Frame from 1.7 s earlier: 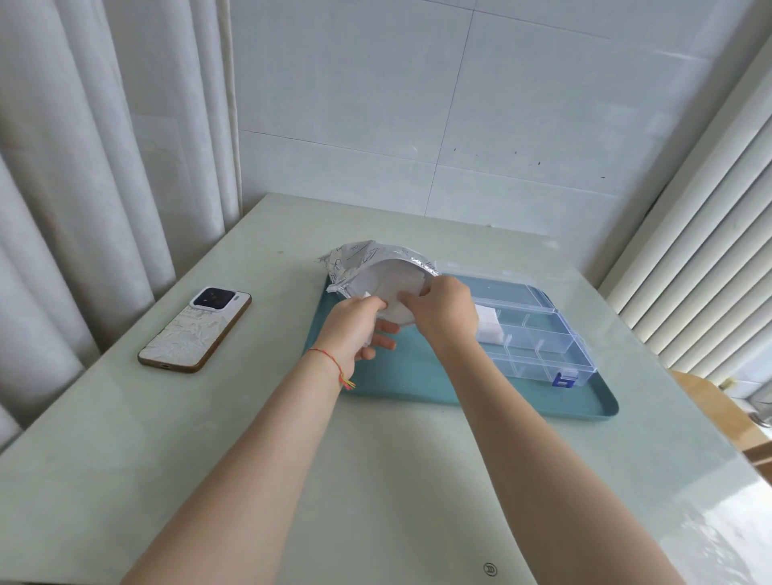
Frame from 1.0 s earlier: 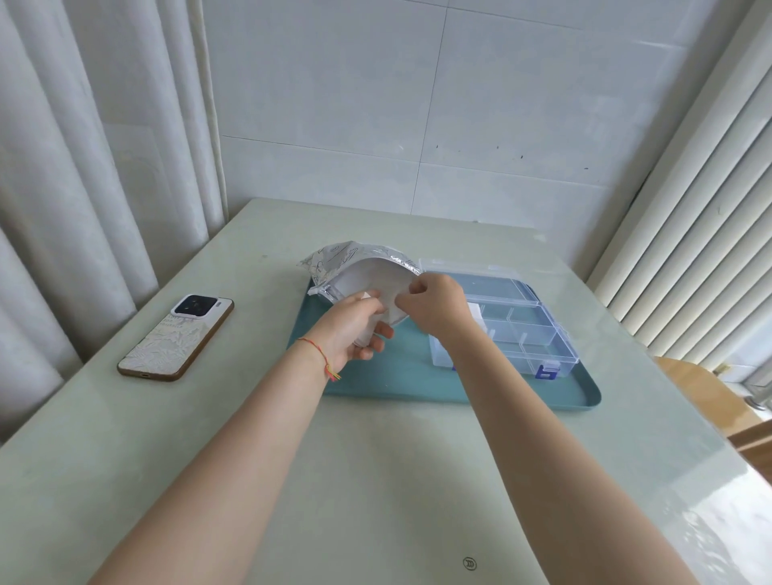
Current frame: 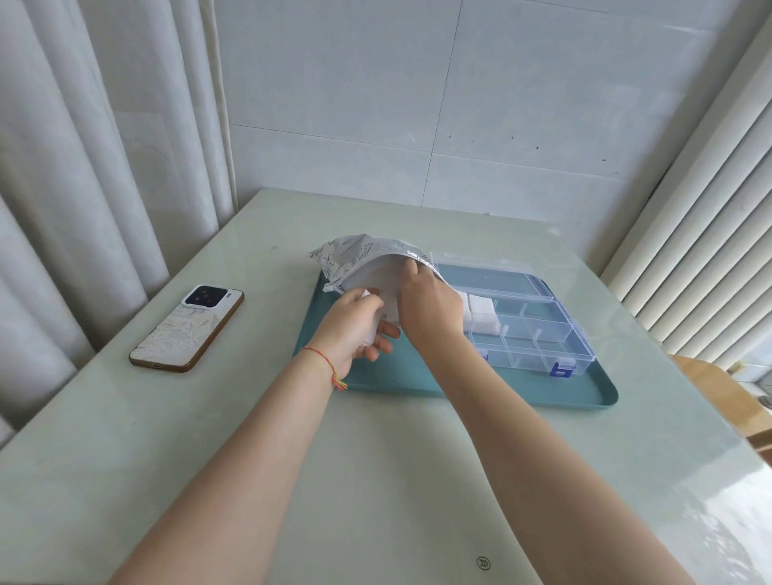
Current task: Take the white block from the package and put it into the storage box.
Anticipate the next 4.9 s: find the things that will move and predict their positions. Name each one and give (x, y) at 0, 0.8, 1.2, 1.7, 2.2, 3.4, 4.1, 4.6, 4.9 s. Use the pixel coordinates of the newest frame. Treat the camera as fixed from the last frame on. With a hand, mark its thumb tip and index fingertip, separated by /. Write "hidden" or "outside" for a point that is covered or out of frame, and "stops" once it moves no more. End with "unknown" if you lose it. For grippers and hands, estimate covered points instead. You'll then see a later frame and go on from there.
stack of white pads: (370, 310) (365, 308) (372, 309) (427, 326) (422, 331) (413, 328) (424, 338) (425, 322) (412, 336)
left hand: (378, 303)/(383, 296) (379, 296)/(382, 296) (392, 293)/(391, 298) (454, 289)/(469, 312) (442, 309)/(458, 320) (425, 298)/(449, 304) (447, 303)/(453, 314) (420, 265)/(443, 295) (432, 307)/(436, 296)
right hand: (414, 293)/(412, 272) (426, 283)/(423, 282) (456, 291)/(455, 297) (463, 310)/(460, 311) (466, 305)/(468, 308) (461, 307)/(460, 311) (473, 293)/(467, 297) (439, 299)/(450, 316) (430, 310)/(441, 303)

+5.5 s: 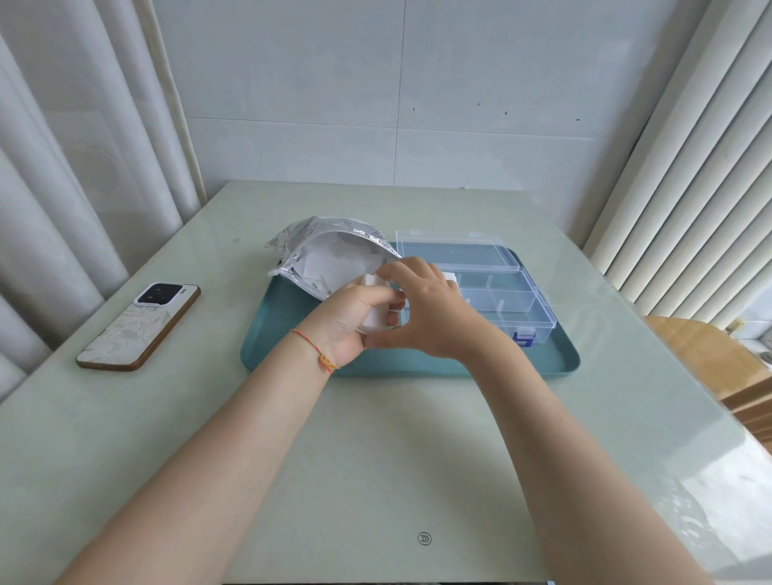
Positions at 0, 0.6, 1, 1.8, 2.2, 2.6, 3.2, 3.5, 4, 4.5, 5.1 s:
stack of white pads: (376, 306) (397, 285) (396, 283) (403, 274) (419, 277) (423, 272) (433, 265) (442, 270) (447, 261) (450, 265) (444, 254)
left hand: (405, 297)/(408, 278) (427, 302)/(423, 260) (418, 274)/(422, 261) (436, 273)/(436, 256) (456, 284)/(463, 272) (423, 273)/(439, 276) (430, 260)/(454, 266) (438, 253)/(465, 266) (445, 239)/(479, 259) (459, 245)/(473, 267) (445, 241)/(467, 249)
right hand: (361, 341)/(375, 278) (394, 264)/(397, 266) (375, 314)/(384, 225) (406, 289)/(396, 225) (431, 265)/(433, 272) (416, 304)/(428, 246) (463, 253)/(460, 252) (467, 254)/(471, 261) (470, 239)/(437, 251) (456, 232)/(426, 254) (451, 254)/(443, 269)

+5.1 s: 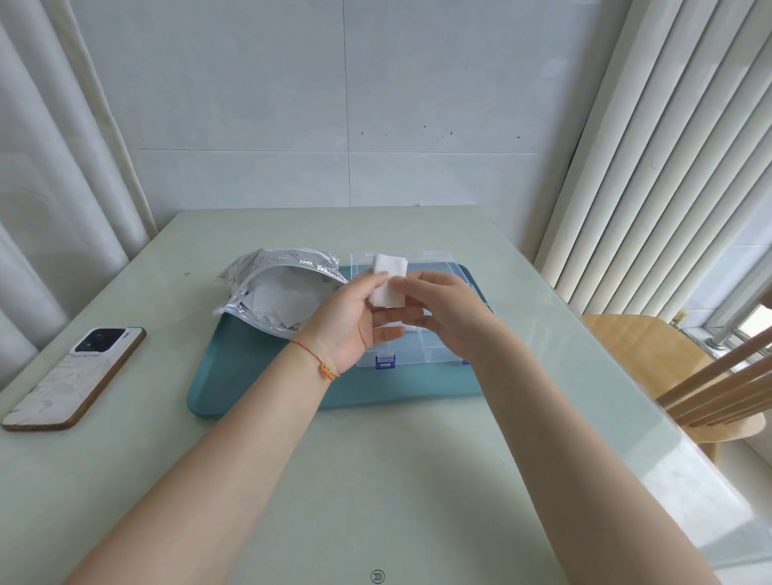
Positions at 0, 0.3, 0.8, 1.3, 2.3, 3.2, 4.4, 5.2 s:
stack of white pads: (388, 281) (376, 295) (372, 317) (376, 306) (399, 294) (407, 309) (394, 312) (394, 312)
left hand: (387, 269)/(409, 275) (385, 259)/(419, 279) (397, 298)/(392, 292) (407, 306)/(402, 296) (373, 302)/(382, 295) (387, 306)/(397, 311) (317, 291)/(315, 312) (256, 318)/(253, 288)
right hand: (394, 281)/(390, 294) (381, 295)/(375, 309) (359, 346)/(358, 278) (368, 322)/(368, 277) (404, 284)/(416, 280) (402, 307)/(413, 308) (358, 273)/(365, 297) (308, 308)/(309, 279)

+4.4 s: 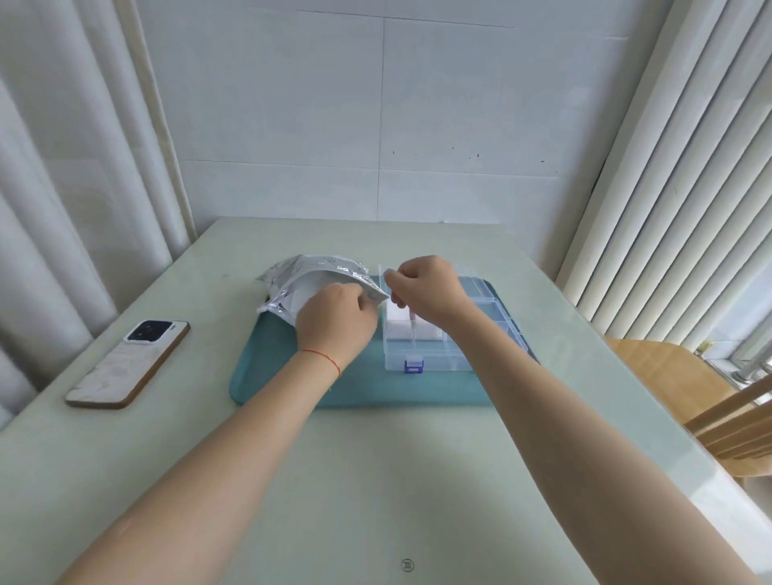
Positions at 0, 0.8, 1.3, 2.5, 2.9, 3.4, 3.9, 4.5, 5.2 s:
stack of white pads: hidden hidden hidden (355, 318) (357, 318) (358, 325) (357, 330) (355, 329) (339, 339)
left hand: (354, 295)/(351, 315) (295, 318)/(293, 290) (290, 314)/(296, 299) (339, 311)/(364, 306) (337, 314)/(360, 309) (336, 322)/(353, 326) (340, 324)/(356, 330) (336, 323)/(353, 327) (339, 329)/(336, 337)
right hand: (394, 280)/(398, 303) (341, 311)/(343, 285) (339, 301)/(336, 300) (364, 314)/(375, 314) (367, 314)/(376, 313) (366, 322)/(375, 318) (365, 327)/(371, 324) (361, 328)/(369, 323) (351, 320)/(349, 310)

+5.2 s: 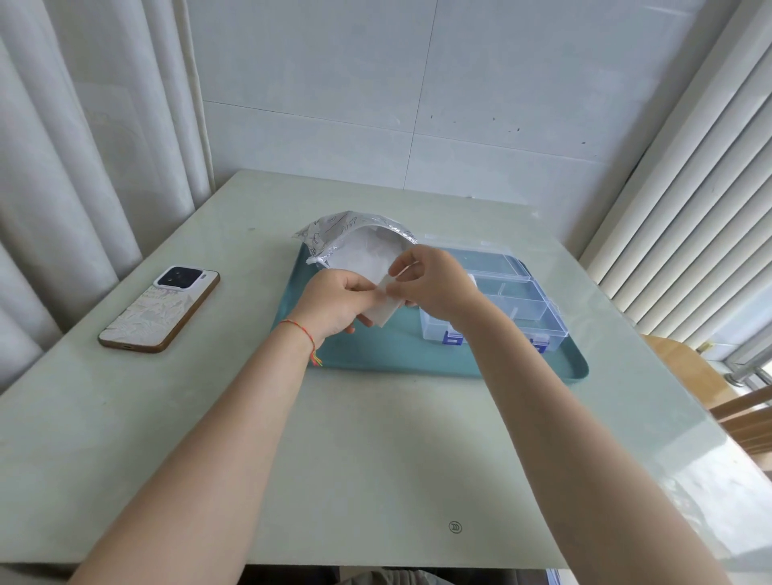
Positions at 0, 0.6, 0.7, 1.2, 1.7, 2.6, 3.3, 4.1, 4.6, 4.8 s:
stack of white pads: (382, 304) (340, 277) (341, 278) (340, 276) (359, 280) (342, 279) (345, 280) (380, 295) stops
left hand: (385, 293)/(380, 301) (331, 281)/(324, 292) (331, 282)/(321, 293) (328, 281)/(319, 294) (346, 284)/(352, 274) (329, 278)/(338, 286) (329, 281)/(337, 292) (365, 290)/(376, 292) (373, 282)/(380, 292) (368, 285)/(376, 294)
right hand: (396, 285)/(394, 275) (367, 268)/(370, 252) (364, 267)/(368, 254) (354, 245)/(362, 249) (387, 269)/(392, 269) (388, 269)/(390, 251) (385, 272)/(383, 272) (403, 283)/(401, 285) (403, 278)/(409, 276) (404, 281)/(401, 281)

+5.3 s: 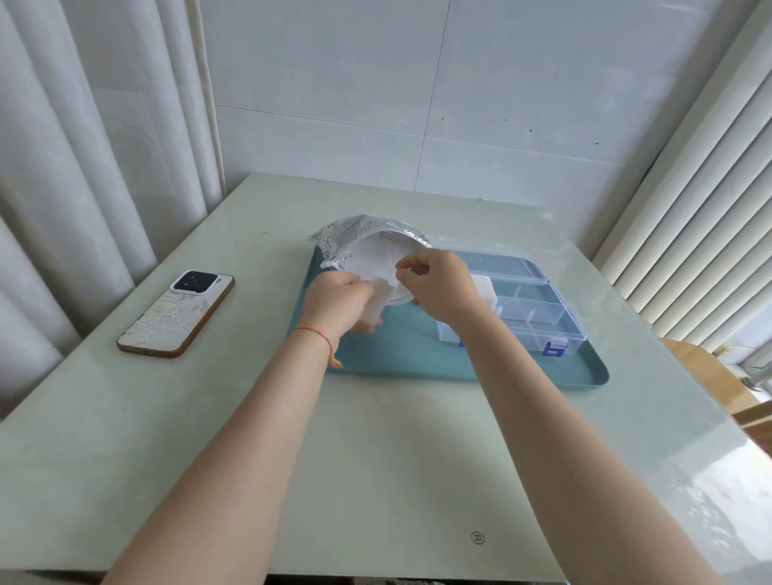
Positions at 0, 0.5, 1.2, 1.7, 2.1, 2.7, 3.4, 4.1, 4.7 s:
stack of white pads: (376, 300) (355, 283) (356, 283) (352, 281) (378, 295) (403, 293) (391, 289) (395, 292) (398, 307)
left hand: (362, 290)/(368, 295) (344, 285)/(343, 298) (348, 282)/(347, 297) (346, 284)/(353, 298) (368, 288)/(382, 288) (396, 264)/(407, 279) (376, 280)/(393, 278) (389, 267)/(411, 277) (408, 297)/(418, 290)
right hand: (401, 271)/(397, 266) (385, 275)/(382, 248) (384, 271)/(384, 262) (396, 268)/(404, 280) (409, 279)/(413, 293) (405, 293)/(420, 302) (421, 278)/(426, 293) (402, 290)/(411, 301) (387, 325)/(400, 274)

